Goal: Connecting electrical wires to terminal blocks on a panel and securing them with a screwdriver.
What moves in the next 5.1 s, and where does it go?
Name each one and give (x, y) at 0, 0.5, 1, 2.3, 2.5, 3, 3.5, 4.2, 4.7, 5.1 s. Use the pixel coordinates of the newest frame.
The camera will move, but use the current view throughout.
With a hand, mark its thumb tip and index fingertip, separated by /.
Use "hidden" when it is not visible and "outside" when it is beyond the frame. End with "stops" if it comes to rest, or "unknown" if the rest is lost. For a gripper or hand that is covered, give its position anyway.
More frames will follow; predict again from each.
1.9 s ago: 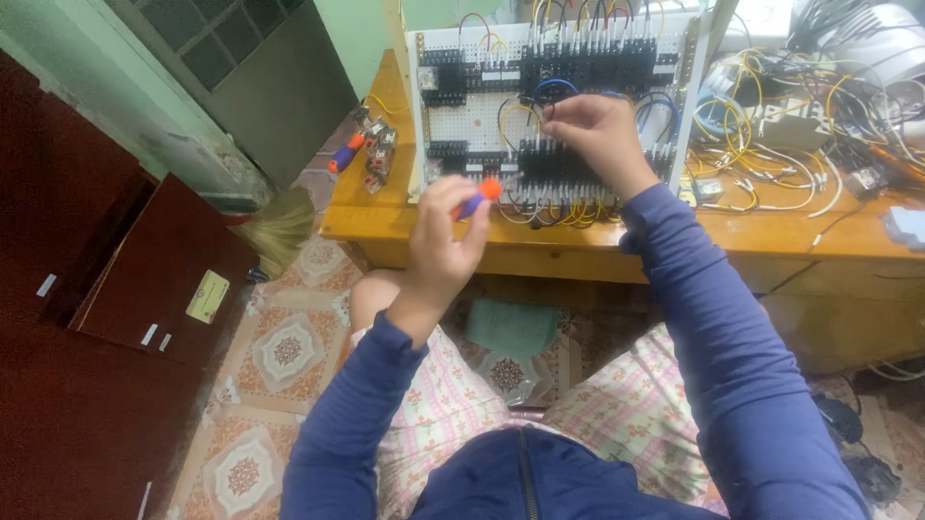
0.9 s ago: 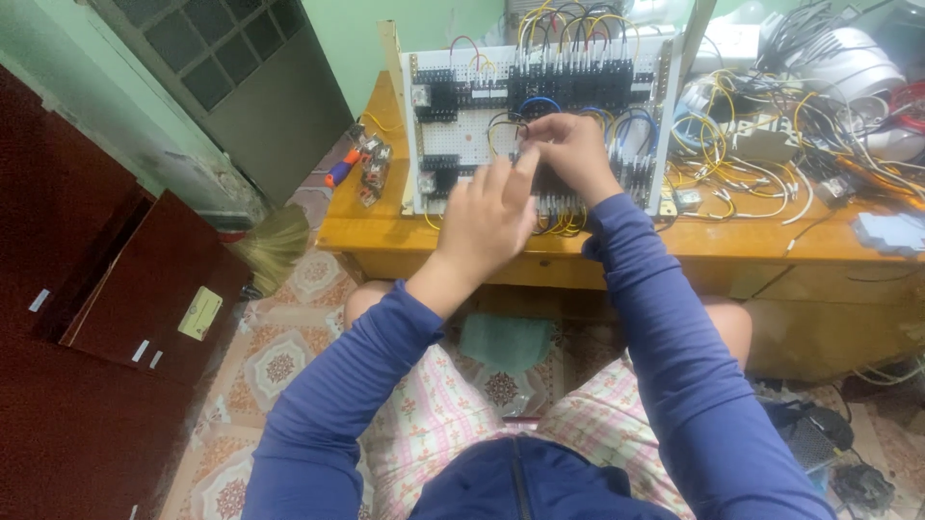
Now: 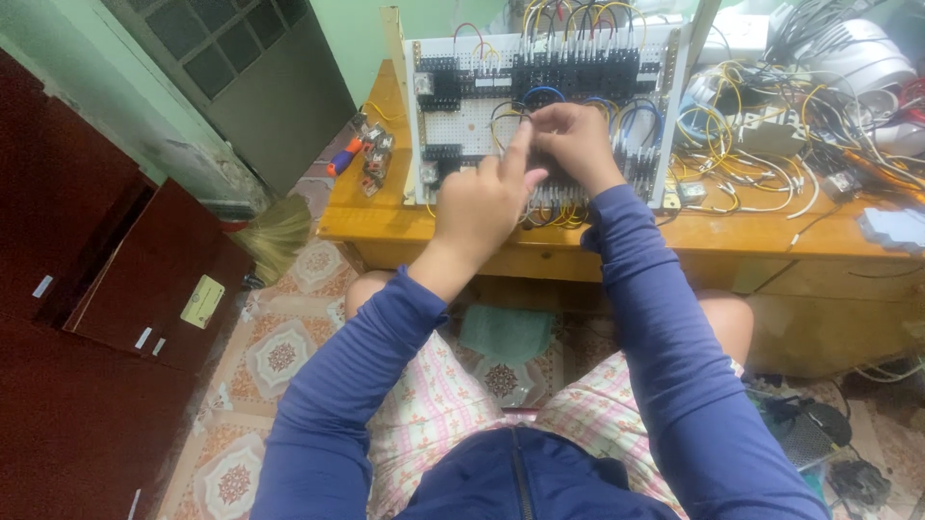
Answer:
purple and orange screwdriver: hidden (503, 156) (494, 166) hidden hidden hidden hidden (433, 223) (429, 240) (455, 181)
short black wire with white ends: (516, 116) (519, 113) (512, 112) (504, 101) (505, 101) (505, 100) (504, 100) (507, 107) (498, 104) (498, 114)
left hand: (542, 176)/(524, 125) (518, 157)/(495, 112) (506, 165)/(487, 121) (532, 169)/(547, 132) (556, 172)/(542, 119) (525, 169)/(561, 148) (521, 166)/(566, 133) (420, 231)/(411, 209) (418, 247)/(412, 233) (450, 195)/(447, 180)
right hand: (533, 140)/(528, 121) (528, 136)/(528, 123) (523, 135)/(527, 123) (528, 136)/(529, 128) (540, 133)/(535, 127) (540, 140)/(530, 128) (542, 128)/(530, 127) (526, 130)/(526, 129) (498, 145)/(494, 146) (508, 137)/(503, 143)

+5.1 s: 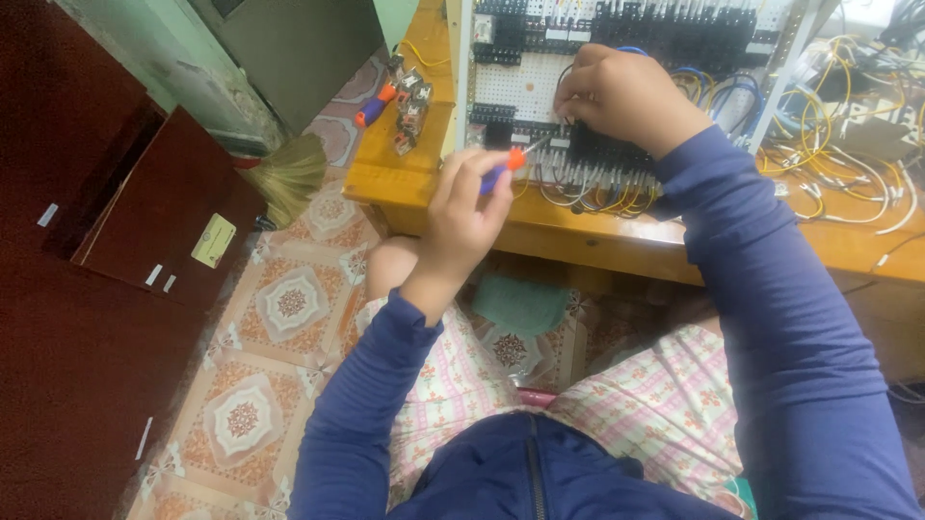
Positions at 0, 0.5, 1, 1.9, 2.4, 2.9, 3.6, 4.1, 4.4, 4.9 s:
purple and orange screwdriver: (513, 160) (533, 155) (551, 151) (548, 152) (547, 153) (549, 160) (551, 162) (551, 158) (550, 153) (548, 144)
left hand: (505, 176)/(504, 158) (534, 168)/(557, 139) (541, 168)/(585, 135) (578, 175)/(572, 127) (572, 178)/(542, 117) (566, 172)/(540, 138) (560, 179)/(548, 139) (554, 179)/(546, 129) (552, 172)/(565, 127) (543, 165)/(582, 125)

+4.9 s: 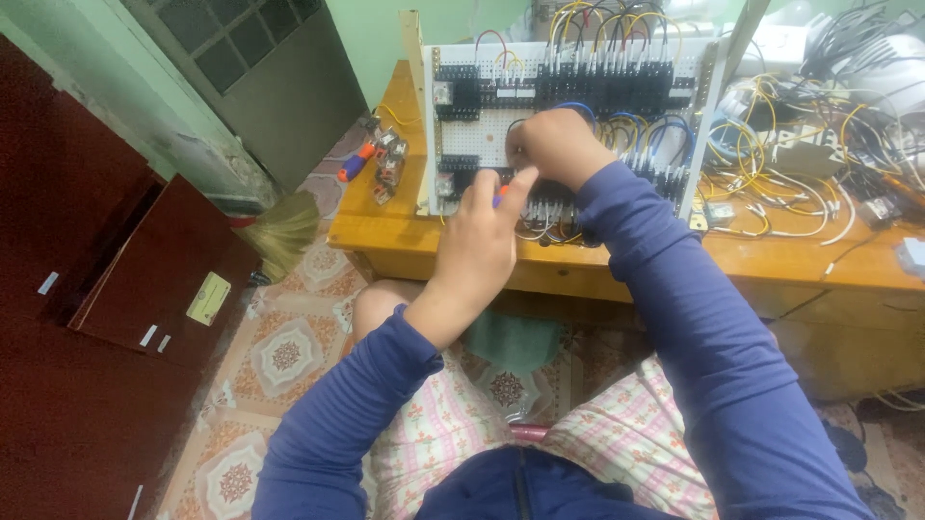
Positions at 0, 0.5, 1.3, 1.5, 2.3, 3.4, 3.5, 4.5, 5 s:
purple and orange screwdriver: (503, 192) (508, 191) (517, 188) (514, 187) (496, 207) (431, 346) stops
short black wire with white ends: (510, 127) (510, 127) hidden hidden (517, 121) (530, 134) stops
left hand: (502, 211)/(530, 174) (535, 204)/(510, 162) (508, 207)/(541, 192) (518, 201)/(539, 186) (488, 230)/(505, 222) (417, 356)/(411, 354) (417, 354)/(411, 352) (425, 357)/(423, 354) (423, 357)/(420, 354)
right hand: (516, 159)/(518, 152) (519, 158)/(520, 150) (514, 153)/(517, 148) (516, 154)/(518, 148) (533, 127)/(528, 125) (792, 277)/(795, 274) (832, 262)/(830, 261) (805, 208)/(801, 216) (845, 194)/(832, 178)

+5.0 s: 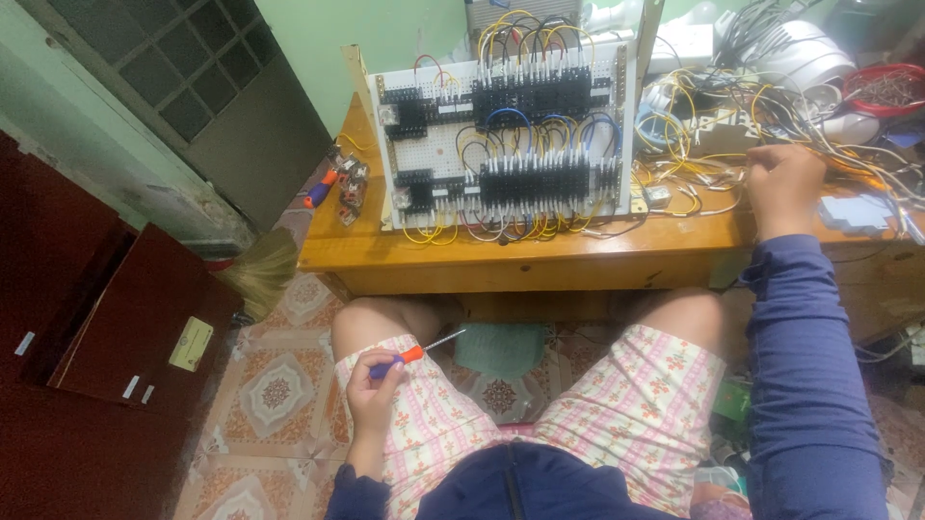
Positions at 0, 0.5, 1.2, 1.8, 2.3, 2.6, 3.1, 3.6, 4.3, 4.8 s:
right hand: (763, 165)/(750, 153) (784, 103)/(801, 92) (693, 171)/(696, 162) (707, 146)/(717, 160) (721, 149)/(733, 159) (721, 129)/(719, 117) (698, 155)/(692, 145) (727, 119)/(726, 117) (689, 144)/(687, 141) (705, 122)/(698, 124)

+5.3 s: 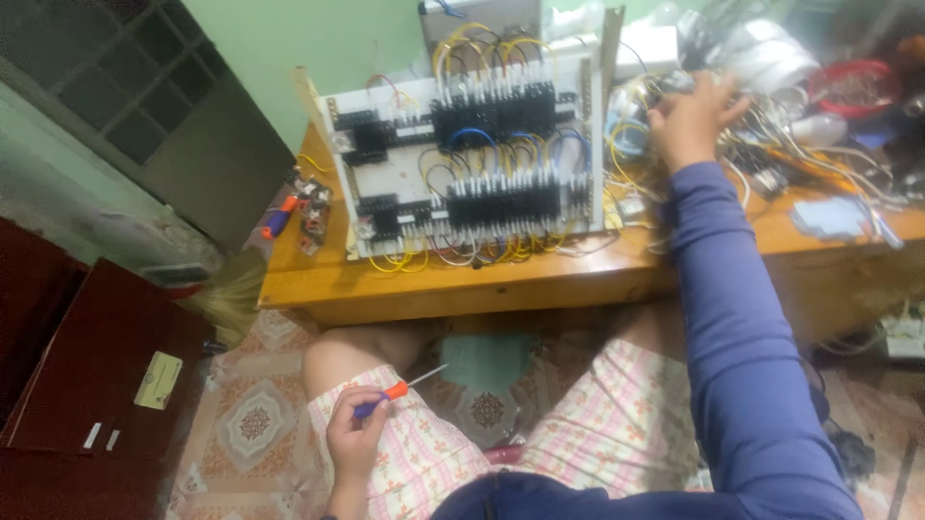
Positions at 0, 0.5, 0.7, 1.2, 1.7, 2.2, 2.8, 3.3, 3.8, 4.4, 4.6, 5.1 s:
purple and orange screwdriver: (395, 391) (390, 399) (415, 388) (458, 376) (444, 374) (460, 376) (451, 377) (438, 373) (440, 375) (434, 342) (416, 310) (403, 245)
short black wire with white ends: hidden hidden (476, 325) (483, 354) (478, 357) (491, 356) (483, 346) (473, 334) (474, 330) (454, 283) (450, 231) (431, 176)
left hand: (384, 401)/(382, 402) (368, 399)/(355, 389) (405, 383)/(390, 367) (472, 363)/(475, 361) (459, 361)/(459, 360) (476, 371)/(476, 368) (469, 368)/(467, 355) (456, 362)/(446, 347) (461, 363)/(458, 358) (456, 328)/(449, 329) (429, 300)/(417, 274) (408, 257)/(389, 240)
right hand: (650, 110)/(652, 115) (696, 162)/(688, 171) (505, 320)/(499, 319) (497, 347)/(492, 350) (503, 361)/(498, 356) (512, 352)/(507, 353) (506, 349)/(500, 326) (497, 363)/(489, 345) (496, 359)/(489, 340) (458, 320)/(460, 297) (459, 248)/(465, 226) (442, 191)/(445, 185)

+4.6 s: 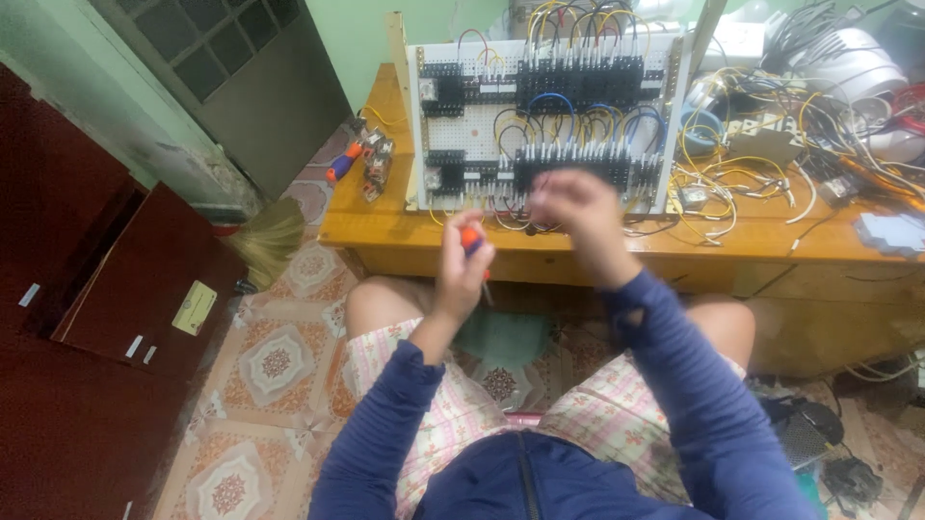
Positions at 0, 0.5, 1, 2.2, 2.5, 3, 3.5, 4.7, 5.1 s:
purple and orange screwdriver: (476, 254) (486, 181) (512, 175) hidden hidden (511, 169) (510, 173) (509, 177) hidden
short black wire with white ends: (523, 181) (507, 129) (520, 131) (505, 127) stops
left hand: (491, 246)/(481, 221) (489, 193)/(474, 175) (519, 195)/(523, 182) (521, 183)/(510, 157) (532, 185)/(516, 151) (522, 178)/(508, 145) (523, 181)/(505, 150) (511, 191)/(512, 158) (528, 184)/(519, 151)
right hand: (530, 198)/(538, 179) (515, 145)/(518, 140) (523, 144)/(522, 134) (519, 143)/(517, 133) stops

